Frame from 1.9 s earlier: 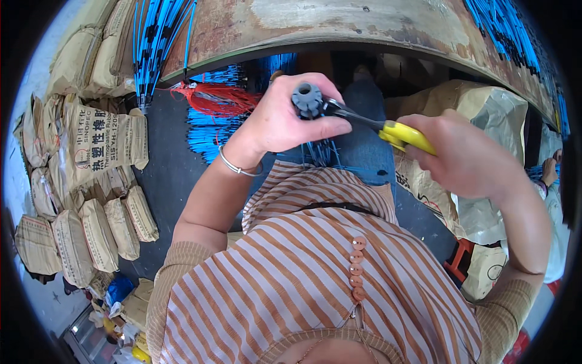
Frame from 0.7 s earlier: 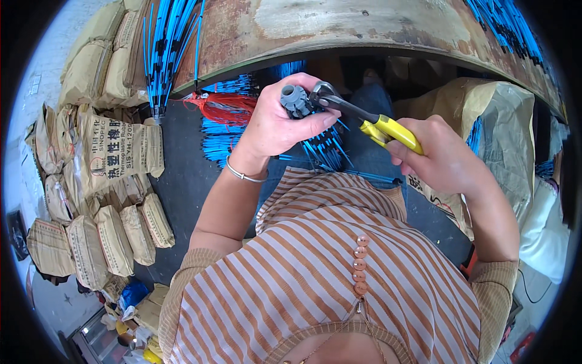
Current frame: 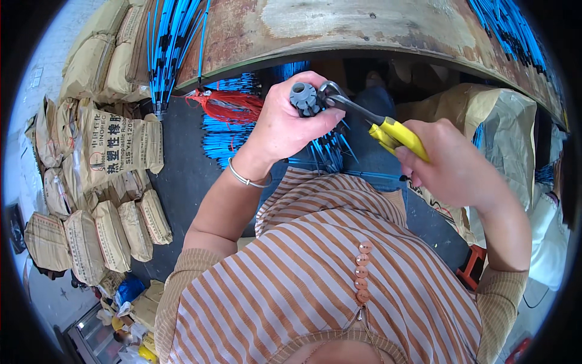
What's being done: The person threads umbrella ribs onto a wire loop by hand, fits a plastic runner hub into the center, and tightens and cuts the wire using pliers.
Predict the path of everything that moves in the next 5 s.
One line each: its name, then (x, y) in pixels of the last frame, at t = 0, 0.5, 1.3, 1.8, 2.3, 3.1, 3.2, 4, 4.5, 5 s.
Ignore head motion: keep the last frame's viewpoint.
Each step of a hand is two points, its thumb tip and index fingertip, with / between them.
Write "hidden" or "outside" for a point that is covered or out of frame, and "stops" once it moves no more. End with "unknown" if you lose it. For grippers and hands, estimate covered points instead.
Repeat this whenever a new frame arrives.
yellow-handled pliers: (375, 121) (386, 75) (395, 21) stops
bundle of blue umbrella ribs: (320, 135) (284, 115) (411, 161) (328, 136) (334, 157) (341, 161) (345, 167) (345, 164) (355, 164) (353, 143)
left hand: (343, 115)/(334, 99) (262, 70)/(255, 54) (277, 73)/(297, 69) (330, 165)/(325, 130) (327, 171)/(323, 151) (342, 171)/(350, 153) (346, 181)/(357, 162) (347, 166)/(345, 154) (360, 169)/(355, 163) (353, 158)/(349, 136)
right hand: (399, 152)/(403, 152) (402, 26)/(416, 20) (429, 160)/(448, 124) (341, 150)/(350, 122) (397, 169)/(352, 88) (345, 169)/(344, 150) (346, 172)/(343, 154) (349, 164)/(358, 152) (347, 163)/(358, 163) (353, 155)/(352, 138)

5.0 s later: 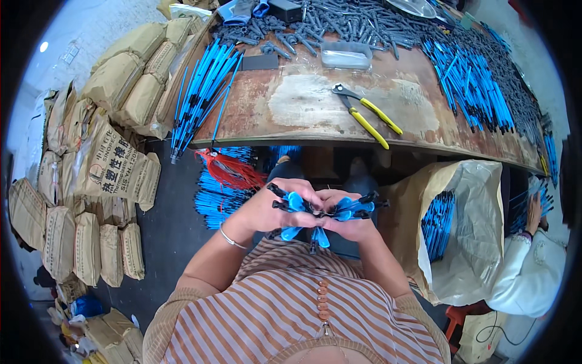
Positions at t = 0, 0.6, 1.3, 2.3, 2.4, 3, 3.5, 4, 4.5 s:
bundle of blue umbrella ribs: (318, 213) (313, 201) (309, 198) (315, 182) (314, 181) (310, 191) (306, 187) (289, 204) (288, 229)
gray plastic runner hub: hidden hidden hidden hidden hidden hidden hidden (247, 114) (288, 190)
left hand: (316, 223)/(316, 207) (277, 40)/(269, 37) (292, 21)/(284, 14) (307, 18)/(296, 6) (309, 15)/(299, 4) (305, 36)/(302, 32) (268, 22)/(258, 5) (254, 127)/(241, 85) (282, 196)/(288, 177)
right hand: (319, 223)/(319, 209) (318, 211)/(316, 197) (313, 210)/(311, 196) (321, 196)/(323, 189) (320, 196)/(321, 188) (313, 207)/(314, 198) (312, 203)/(313, 190) (302, 216)/(302, 200) (297, 243)/(293, 224)

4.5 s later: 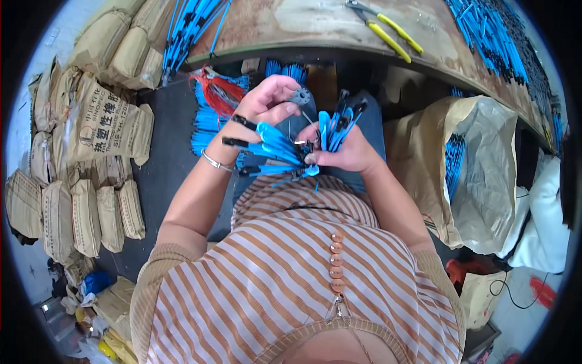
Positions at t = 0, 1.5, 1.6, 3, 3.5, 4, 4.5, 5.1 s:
bundle of blue umbrella ribs: (300, 146) (302, 127) (303, 123) (329, 136) (334, 134) (329, 133) (331, 130) (331, 112)
gray plastic runner hub: (301, 96) (303, 108) (306, 103) (329, 119) (335, 116) (333, 118) (333, 121) (336, 109)
left hand: (293, 103)/(300, 83) (276, 115)/(303, 99) (273, 108)/(307, 95) (329, 135)/(334, 113) (332, 129)/(339, 99) (326, 132)/(333, 101) (327, 129)/(340, 99) (315, 104)/(320, 85)
right hand: (311, 162)/(306, 140) (308, 141)/(313, 128) (308, 143)/(314, 120) (346, 141)/(343, 135) (341, 138)/(344, 124) (336, 136)/(339, 116) (336, 139)/(323, 112) (331, 137)/(320, 101)

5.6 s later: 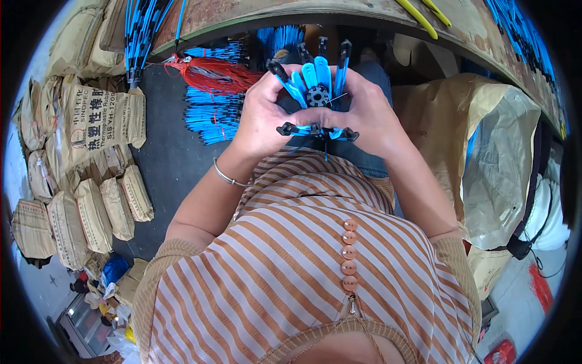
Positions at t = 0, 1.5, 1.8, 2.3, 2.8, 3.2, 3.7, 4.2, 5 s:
yellow-handled pliers: (420, 12) (420, 12) (420, 12) (411, 8) (475, 39) (407, 116) (394, 110) (395, 144) (362, 153)
bundle of blue umbrella ribs: (316, 98) (322, 106) (330, 98) (329, 99) (339, 106) (341, 103) (338, 94) (347, 114) (312, 107)
gray plastic runner hub: (317, 96) (321, 100) (323, 94) (322, 98) (330, 106) (331, 105) (331, 94) (339, 113) (307, 107)
left hand: (321, 109)/(310, 81) (335, 116)/(326, 89) (342, 108)/(335, 83) (340, 113)/(341, 92) (346, 123)/(345, 104) (351, 127)/(354, 102) (353, 121)/(348, 86) (350, 145)/(358, 112) (320, 140)/(334, 107)
right hand: (319, 117)/(325, 79) (343, 117)/(334, 102) (364, 103)/(359, 85) outside (461, 30)/outside (414, 126)/(417, 99) (401, 118)/(388, 102) (414, 175)/(400, 140) (389, 196)/(354, 167)

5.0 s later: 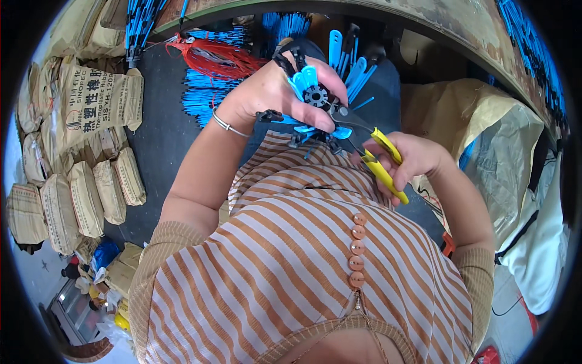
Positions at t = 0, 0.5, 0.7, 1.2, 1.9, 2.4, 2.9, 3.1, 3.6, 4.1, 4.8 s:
yellow-handled pliers: (368, 147) (376, 139) (373, 136) (379, 121) (388, 132) (405, 85) (463, 32) (443, 21) outside stops
bundle of blue umbrella ribs: (320, 96) (330, 93) (325, 93) (329, 96) (332, 102) (337, 67) outside outside outside outside outside
left hand: (326, 131)/(343, 98) (339, 125)/(352, 94) (336, 125)/(345, 94) (343, 124)/(343, 95) (340, 132)/(345, 104) (353, 78)/(349, 57) unknown
right hand: (391, 194)/(357, 161) (396, 182)/(364, 145) (388, 178)/(360, 132) (401, 146)/(387, 108) (409, 150)/(411, 148) (421, 113)/(423, 93) (471, 62)/(475, 51) (455, 45)/(463, 29) outside outside (357, 147)/(359, 133)

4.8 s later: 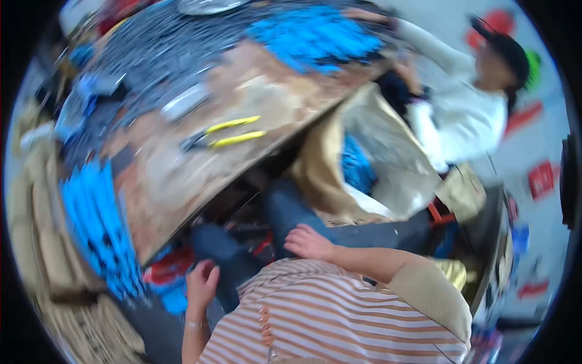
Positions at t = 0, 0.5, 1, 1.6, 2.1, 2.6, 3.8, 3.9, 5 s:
left hand: (216, 269)/(212, 264) (256, 255)/(255, 246) (247, 238)/(242, 237) (248, 210)/(251, 208) (266, 223)/(267, 221) (289, 228)/(282, 233) (305, 238)/(299, 241) (305, 238)/(299, 241) (294, 245)/(288, 247)
right hand: (295, 249)/(287, 242) (305, 237)/(305, 236) (330, 239)/(332, 234) (319, 236)/(323, 236) (317, 233)/(319, 232) (351, 253)/(345, 250) (361, 308)/(355, 309) (361, 309)/(355, 310) (362, 322)/(357, 324)

